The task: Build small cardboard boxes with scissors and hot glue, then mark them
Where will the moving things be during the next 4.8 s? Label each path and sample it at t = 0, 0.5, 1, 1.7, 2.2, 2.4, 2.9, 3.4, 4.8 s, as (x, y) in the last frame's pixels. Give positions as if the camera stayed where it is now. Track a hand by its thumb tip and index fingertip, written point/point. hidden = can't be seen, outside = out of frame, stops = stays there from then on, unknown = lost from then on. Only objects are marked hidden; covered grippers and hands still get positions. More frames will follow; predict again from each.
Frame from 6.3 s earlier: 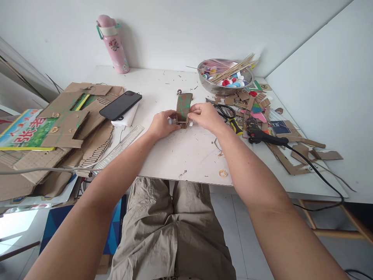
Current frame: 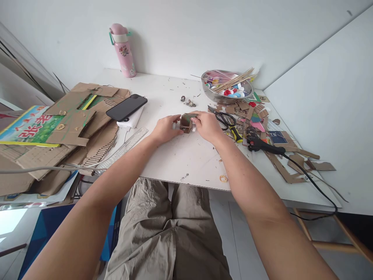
left hand: (181, 133)/(182, 122) (181, 132)/(183, 120) (184, 127)/(183, 117) (185, 121)/(181, 118) (185, 120)/(182, 118) (186, 121)/(181, 118) (183, 132)/(182, 114) (190, 109)/(183, 109) (185, 113)/(177, 115)
right hand: (188, 118)/(179, 117) (187, 121)/(178, 119) (184, 124)/(178, 115) (188, 118)/(182, 115) (188, 117)/(184, 115) (187, 117)/(185, 115) (188, 111)/(187, 110) (190, 110)/(188, 110) (182, 116)/(188, 117)

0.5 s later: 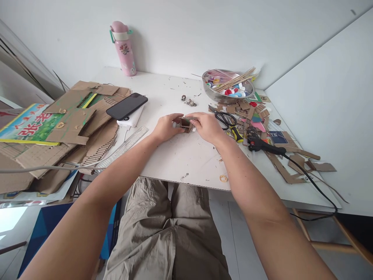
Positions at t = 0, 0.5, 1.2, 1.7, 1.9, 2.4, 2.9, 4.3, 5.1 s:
cardboard strip with green print: (186, 121) (187, 120) (189, 115) (189, 114) (189, 114) (188, 113) (190, 114) (185, 121) (188, 121)
left hand: (181, 132)/(184, 119) (184, 126)/(183, 116) (186, 121)/(181, 118) (185, 120)/(182, 118) (186, 120)/(182, 118) (184, 131)/(183, 113) (191, 109)/(184, 108) (186, 112)/(177, 114) (195, 119)/(186, 121)
right hand: (187, 121)/(178, 119) (184, 123)/(178, 115) (189, 117)/(183, 115) (188, 117)/(184, 115) (188, 116)/(185, 115) (189, 111)/(188, 110) (190, 110)/(189, 109) (183, 115)/(189, 116) (188, 112)/(186, 113)

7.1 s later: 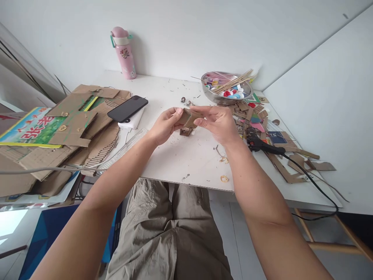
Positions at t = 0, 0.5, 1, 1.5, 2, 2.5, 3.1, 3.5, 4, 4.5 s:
cardboard strip with green print: (189, 118) (190, 121) (187, 127) (191, 122) (190, 119) (189, 118) (187, 118) (185, 118) (188, 117) (194, 112)
small cardboard frame with white wheels: (186, 131) (186, 131) (182, 131) (184, 126) (182, 122) (179, 117) (178, 116) (177, 116) (179, 115) (186, 111)
left hand: (185, 104)/(179, 118) (180, 135)/(175, 124) (178, 136)/(175, 129) (183, 128)/(180, 124) (183, 116)/(185, 117) (184, 115)/(186, 113) (183, 113)/(186, 109) (183, 111)/(184, 109) (186, 109)/(187, 112) (189, 112)/(186, 115)
right hand: (186, 120)/(186, 110) (184, 125)/(193, 119) (182, 132)/(190, 126) (185, 129)/(193, 122) (182, 126)/(185, 114) (182, 125)/(181, 110) (181, 123)/(175, 108) (181, 121)/(174, 107) (178, 124)/(175, 105) (182, 118)/(183, 99)

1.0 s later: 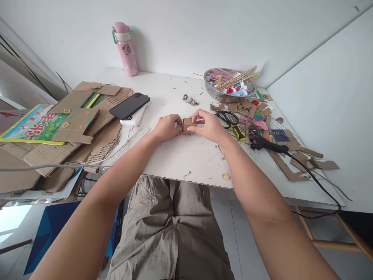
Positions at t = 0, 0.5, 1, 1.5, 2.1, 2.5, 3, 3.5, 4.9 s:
cardboard strip with green print: (189, 124) (192, 119) (192, 116) (191, 116) (189, 115) (187, 116) (190, 114) (196, 110) (195, 109)
small cardboard frame with white wheels: (184, 129) (186, 124) (184, 119) (181, 115) (180, 114) (179, 113) (181, 112) (188, 108) (189, 109)
left hand: (180, 134)/(177, 127) (185, 125)/(182, 121) (185, 114)/(187, 115) (186, 113)/(188, 110) (185, 110)/(188, 106) (185, 109)/(186, 107) (188, 107)/(189, 109) (191, 109)/(188, 112) (194, 118)/(191, 115)
right hand: (184, 129)/(192, 123) (186, 127)/(195, 120) (184, 123)/(187, 111) (184, 123)/(183, 108) (183, 121)/(177, 105) (183, 118)/(176, 104) (180, 121)/(177, 102) (184, 116)/(185, 96) (183, 112)/(184, 97)

